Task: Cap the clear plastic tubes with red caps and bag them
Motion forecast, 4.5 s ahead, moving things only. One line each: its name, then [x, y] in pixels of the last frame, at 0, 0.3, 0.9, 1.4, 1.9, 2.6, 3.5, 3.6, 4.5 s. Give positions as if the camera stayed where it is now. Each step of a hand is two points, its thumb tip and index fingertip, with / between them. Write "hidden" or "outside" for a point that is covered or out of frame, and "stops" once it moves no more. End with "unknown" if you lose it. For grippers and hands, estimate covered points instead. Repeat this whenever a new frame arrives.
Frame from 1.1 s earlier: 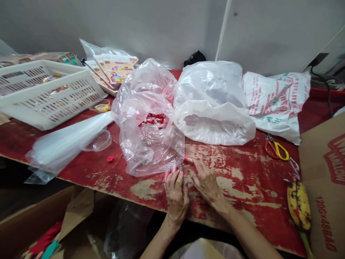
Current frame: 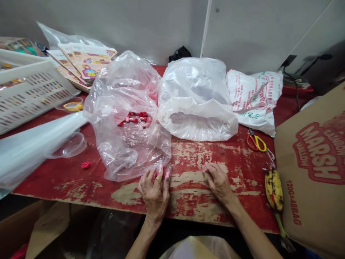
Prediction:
clear tube with red cap: [205, 170] [206, 170] [213, 172] [211, 174] [211, 174] [211, 175] [205, 182] [204, 181] [206, 178]
left hand: [165, 178]/[164, 169] [164, 179]/[164, 170] [163, 180]/[164, 172] [163, 180]/[165, 174] [163, 180]/[165, 174] [163, 180]/[166, 174] [198, 193]/[198, 184] [197, 191]/[197, 182] [186, 187]/[189, 180]
right hand: [210, 173]/[206, 165] [208, 173]/[207, 163] [218, 165]/[217, 163] [213, 169]/[213, 161] [205, 177]/[200, 169] [214, 175]/[216, 165] [212, 181]/[216, 171] [212, 180]/[214, 171] [206, 184]/[205, 173]

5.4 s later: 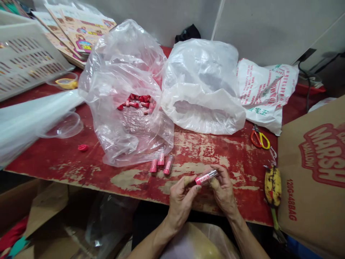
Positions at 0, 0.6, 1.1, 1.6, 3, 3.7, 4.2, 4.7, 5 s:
clear tube with red cap: [206, 176] [203, 180] [203, 176] [206, 174] [211, 173] [209, 180] [214, 176] [207, 179] [210, 182]
left hand: [199, 185]/[199, 178] [199, 184]/[197, 181] [197, 183]/[195, 176] [191, 179]/[191, 170] [187, 178]/[187, 171] [188, 178]/[190, 174] stops
right hand: [211, 178]/[212, 167] [210, 174]/[209, 171] [209, 176]/[208, 165] [210, 179]/[211, 164] [217, 168]/[216, 161] [214, 171]/[214, 173] [218, 167]/[217, 175] [210, 174]/[208, 177] [213, 177]/[214, 184]

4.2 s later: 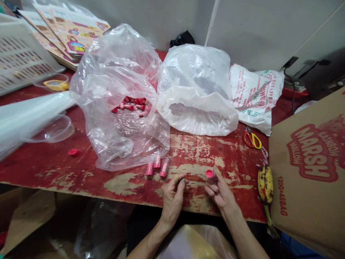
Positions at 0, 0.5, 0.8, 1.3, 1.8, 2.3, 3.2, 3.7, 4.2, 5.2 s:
clear tube with red cap: [210, 176] [203, 180] [206, 183] [207, 179] [207, 176] [203, 183] [209, 181] [212, 180] [197, 174] [170, 164]
left hand: [185, 180]/[186, 176] [183, 180]/[186, 175] [184, 179]/[186, 176] [184, 180]/[186, 176] [186, 182]/[190, 178] [194, 187]/[195, 179] [189, 183]/[193, 181] [187, 187]/[192, 185] [185, 188]/[190, 185] [144, 165]/[146, 160]
right hand: [214, 167]/[213, 175] [206, 175]/[204, 178] [209, 178]/[210, 184] [205, 175]/[206, 185] [213, 172]/[209, 173] [206, 187]/[205, 181] [212, 184]/[216, 188] [212, 180]/[215, 182] [202, 174]/[206, 181] [179, 161]/[177, 159]

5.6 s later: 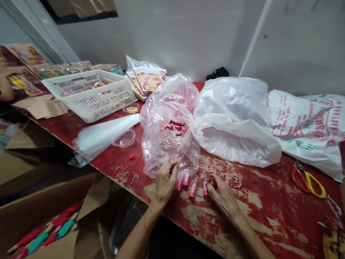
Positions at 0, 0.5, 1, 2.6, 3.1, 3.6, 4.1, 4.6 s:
clear tube with red cap: [193, 188] [193, 188] [191, 188] [226, 193] [181, 206] [127, 227] [104, 226] hidden
clear tube with red cap: [206, 186] [203, 185] [196, 195] [231, 195] [187, 218] hidden hidden hidden
clear tube with red cap: [179, 183] [180, 184] [178, 186] [203, 203] [177, 217] [120, 239] [88, 232] hidden
clear tube with red cap: [186, 178] [186, 178] [186, 182] [207, 200] [184, 215] [125, 231] [96, 223] hidden
left hand: [176, 167]/[180, 166] [179, 187]/[181, 182] [176, 189]/[178, 184] [211, 209]/[211, 192] [195, 231]/[185, 198] [129, 237]/[136, 225] [101, 219]/[104, 217] [125, 218]/[123, 217]
right hand: [209, 185]/[209, 176] [207, 187]/[203, 173] [202, 197]/[196, 191] [218, 206]/[212, 194] unknown

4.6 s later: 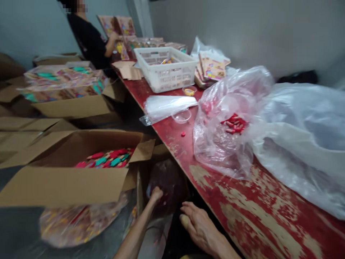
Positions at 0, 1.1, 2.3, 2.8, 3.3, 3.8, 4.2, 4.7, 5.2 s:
red cap with pink stem: hidden hidden hidden [229, 145] [242, 154] [276, 208] [278, 219] [283, 221] [278, 215]
clear plastic tube: hidden hidden hidden hidden [284, 176] [266, 217] [263, 218] [265, 219] [261, 213]
right hand: [184, 216]/[178, 210] [280, 207]/[270, 194] unknown

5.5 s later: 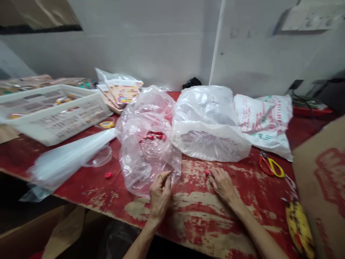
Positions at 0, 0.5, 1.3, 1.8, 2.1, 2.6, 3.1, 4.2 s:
red cap with pink stem: hidden hidden [150, 144] [199, 187] [209, 195] [207, 199] [200, 186] [203, 184]
clear plastic tube: [210, 191] [217, 177] stops
clear plastic tube: hidden hidden [217, 151] [216, 179] [218, 196] [211, 201] hidden [209, 186]
left hand: [170, 177]/[173, 172] [156, 144]/[157, 142] [156, 144]/[155, 145] [194, 186]/[194, 183] [202, 194]/[202, 190] [204, 203]/[203, 191] [168, 164]/[173, 161] [160, 162]/[157, 159]
right hand: [213, 176]/[210, 173] [215, 151]/[215, 149] [215, 152]/[213, 148] [218, 178]/[217, 172] [214, 198]/[213, 193] [206, 203]/[204, 196] [207, 192]/[201, 184] [207, 142]/[205, 141]

